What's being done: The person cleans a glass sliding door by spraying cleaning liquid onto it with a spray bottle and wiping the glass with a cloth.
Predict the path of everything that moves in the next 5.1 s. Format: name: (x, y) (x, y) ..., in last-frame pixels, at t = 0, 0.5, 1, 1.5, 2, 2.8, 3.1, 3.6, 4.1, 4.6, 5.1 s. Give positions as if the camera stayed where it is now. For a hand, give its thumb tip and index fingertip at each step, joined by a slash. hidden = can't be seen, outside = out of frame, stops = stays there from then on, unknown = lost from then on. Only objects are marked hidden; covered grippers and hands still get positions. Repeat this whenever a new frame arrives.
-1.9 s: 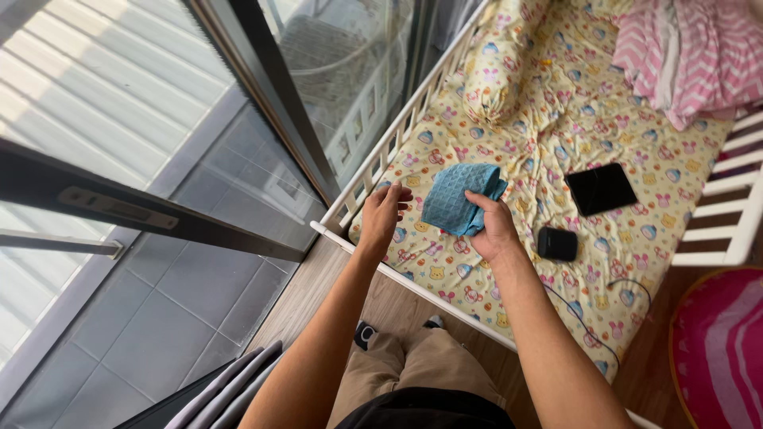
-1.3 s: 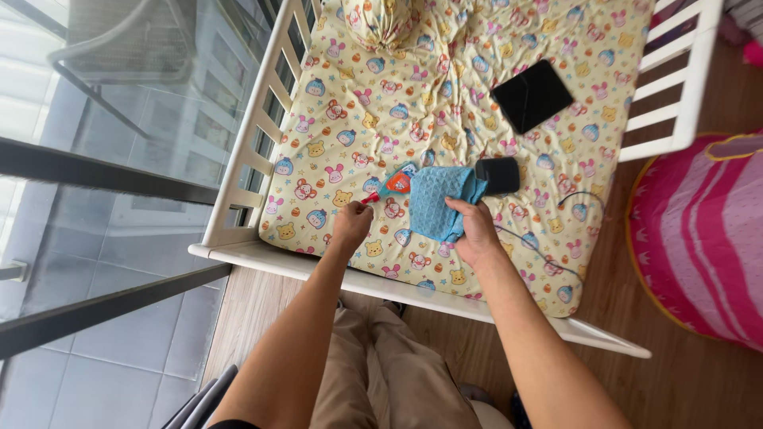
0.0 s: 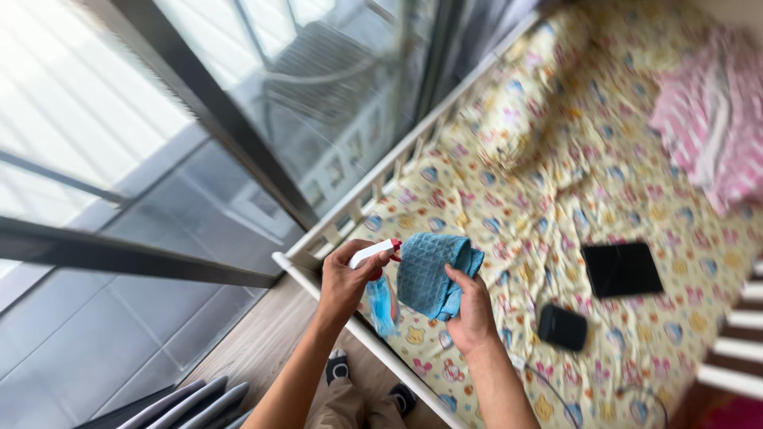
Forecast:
blue cleaning cloth: (435, 274) (124, 159) outside outside outside outside outside outside outside outside outside
spray bottle of blue cleaner: (379, 290) (7, 234) outside outside outside outside outside outside outside outside outside
left hand: (387, 253)/(383, 253) outside outside outside outside outside outside outside outside outside outside
right hand: (450, 267)/(440, 254) (134, 129)/(108, 123) outside outside outside outside outside outside outside outside outside

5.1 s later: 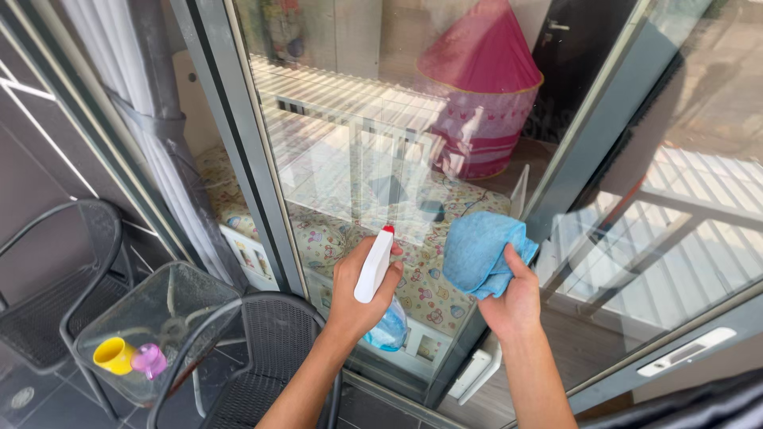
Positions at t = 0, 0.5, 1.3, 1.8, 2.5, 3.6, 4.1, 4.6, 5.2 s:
blue cleaning cloth: (485, 253) (454, 233) (551, 281) (550, 272) (354, 227) (313, 81) (330, 46) (352, 47) (366, 58)
spray bottle of blue cleaner: (381, 296) (326, 257) (419, 285) (410, 261) (232, 249) (241, 163) (243, 157) (240, 159) (250, 166)
left hand: (396, 265)/(394, 254) (346, 221)/(350, 211) (452, 252)/(458, 249) (423, 222)/(430, 210) (235, 215)/(237, 197) (258, 128)/(268, 107) (257, 118)/(270, 98) (256, 122)/(269, 105) (266, 130)/(279, 115)
right hand: (511, 246)/(489, 235) (483, 232)/(471, 211) (593, 291)/(577, 263) (591, 278)/(571, 253) (378, 221)/(366, 206) (294, 116)/(288, 81) (308, 82)/(306, 34) (323, 82)/(328, 36) (335, 98)/(341, 54)

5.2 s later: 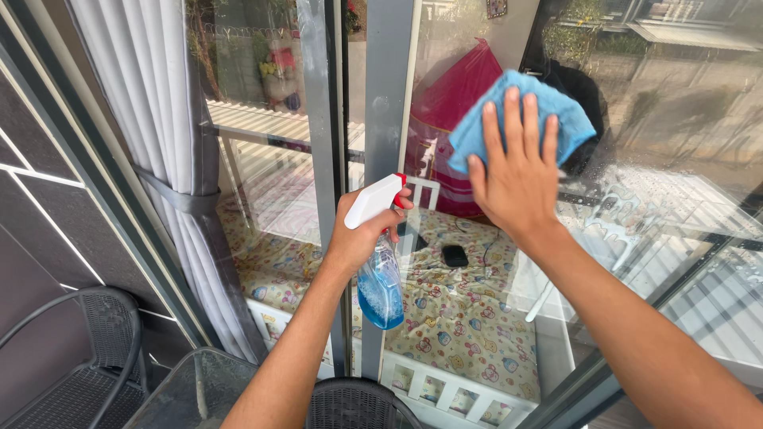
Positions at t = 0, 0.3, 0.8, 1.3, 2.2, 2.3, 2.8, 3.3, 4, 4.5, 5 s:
blue cleaning cloth: (520, 122) (450, 237) (503, 128) (697, 105) (604, 225) (666, 247) (655, 227) (746, 178) outside outside outside
spray bottle of blue cleaner: (378, 256) (388, 257) (431, 247) (468, 246) (535, 261) (535, 263) (561, 267) (617, 273) (703, 291) outside outside
left hand: (399, 212)/(407, 191) (407, 214)/(416, 194) (451, 206)/(463, 185) (490, 205)/(503, 184) (562, 221)/(577, 202) (561, 224)/(581, 203) (590, 226)/(605, 206) (646, 233)/(664, 213) (744, 247)/(759, 225) outside outside
right hand: (472, 166)/(485, 118) (428, 259)/(418, 223) (468, 171)/(472, 121) (619, 139)/(671, 85) (563, 246)/(580, 206) (612, 258)/(649, 221) (606, 245)/(643, 207) (675, 199)/(738, 157) (728, 240)/outside outside outside

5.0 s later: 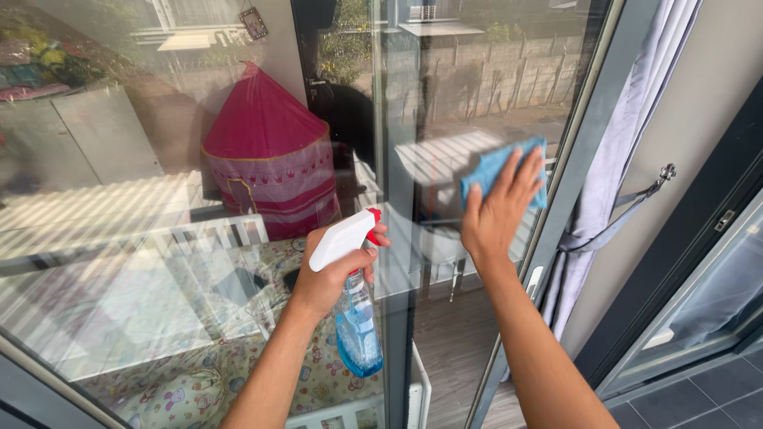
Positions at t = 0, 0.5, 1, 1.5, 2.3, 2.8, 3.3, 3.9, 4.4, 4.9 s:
blue cleaning cloth: (507, 179) (505, 230) (468, 233) (467, 186) (413, 225) (451, 125) (506, 85) (490, 16) (484, 53) (354, 115)
spray bottle of blue cleaner: (354, 298) (363, 299) (373, 305) (371, 309) (344, 319) (336, 266) (325, 253) (252, 237) (180, 230) (147, 232)
left hand: (367, 253)/(382, 225) (378, 256)/(393, 232) (387, 262)/(401, 240) (384, 266)/(398, 241) (352, 275)/(365, 247) (350, 210)/(366, 181) (344, 181)/(368, 155) (265, 152)/(293, 122) (181, 147)/(215, 117) (138, 152)/(175, 113)
right hand: (474, 182)/(522, 149) (475, 232)/(515, 205) (433, 248)/(465, 212) (435, 198)/(474, 162) (385, 249)/(413, 211) (417, 143)/(460, 96) (472, 83)/(530, 36) (448, 11)/outside (449, 39)/outside (322, 138)/(343, 75)

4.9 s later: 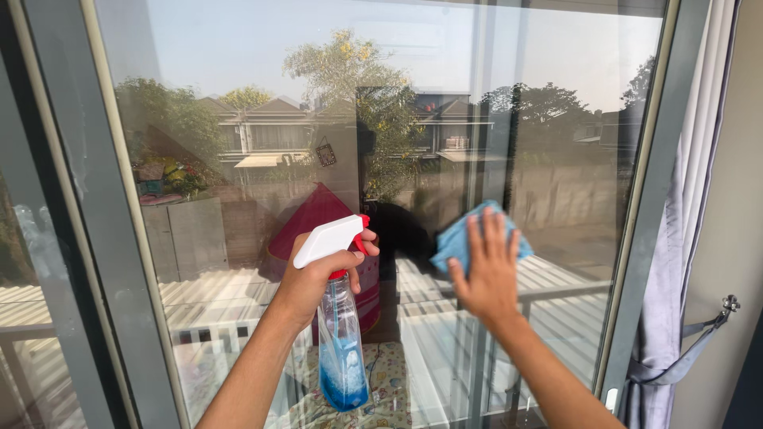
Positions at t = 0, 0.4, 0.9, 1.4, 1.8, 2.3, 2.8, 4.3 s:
blue cleaning cloth: (480, 240) (415, 180) (453, 178) (385, 252) (423, 211) (282, 254) (250, 192) (239, 248)
spray bottle of blue cleaner: (340, 316) (312, 317) (227, 330) (185, 344) (167, 339) (151, 311) (131, 308) (124, 310)
left hand: (354, 256)/(371, 231) (326, 255)/(343, 224) (245, 265)/(267, 239) (204, 274)/(225, 245) (187, 273)/(204, 253) (153, 236)/(177, 209) (139, 233)/(165, 207) (129, 232)/(158, 208)
right hand: (450, 255)/(475, 211) (385, 198)/(410, 152) (421, 180)/(459, 142) (357, 275)/(370, 226) (394, 215)/(430, 177) (257, 284)/(258, 229) (215, 224)/(222, 168) (214, 281)/(207, 227)

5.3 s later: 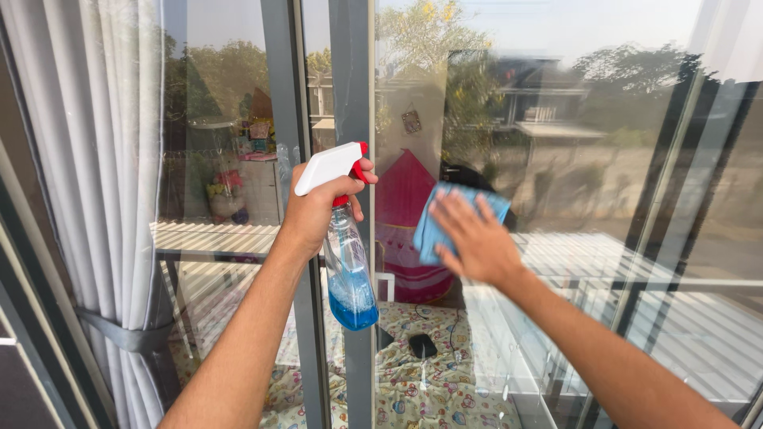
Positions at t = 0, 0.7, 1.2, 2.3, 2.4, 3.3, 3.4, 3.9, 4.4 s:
blue cleaning cloth: (460, 224) (361, 259) (361, 266) (357, 231) (356, 291) (363, 169) (363, 138) (350, 136) (361, 95)
spray bottle of blue cleaner: (346, 241) (284, 257) (290, 263) (286, 268) (286, 268) (299, 232) (299, 230) (292, 215) (295, 218)
left hand: (354, 180)/(367, 156) (286, 195)/(301, 168) (295, 207)/(311, 187) (294, 211)/(307, 194) (292, 211)/(304, 192) (306, 167)/(320, 152) (304, 164)/(317, 140) (297, 151)/(310, 132) (301, 156)/(313, 139)
right hand: (435, 247)/(433, 205) (355, 277)/(328, 252) (358, 291)/(327, 265) (344, 258)/(325, 222) (350, 306)/(323, 278) (349, 195)/(322, 156) (343, 167)/(321, 124) (339, 170)/(311, 130) (343, 132)/(321, 79)

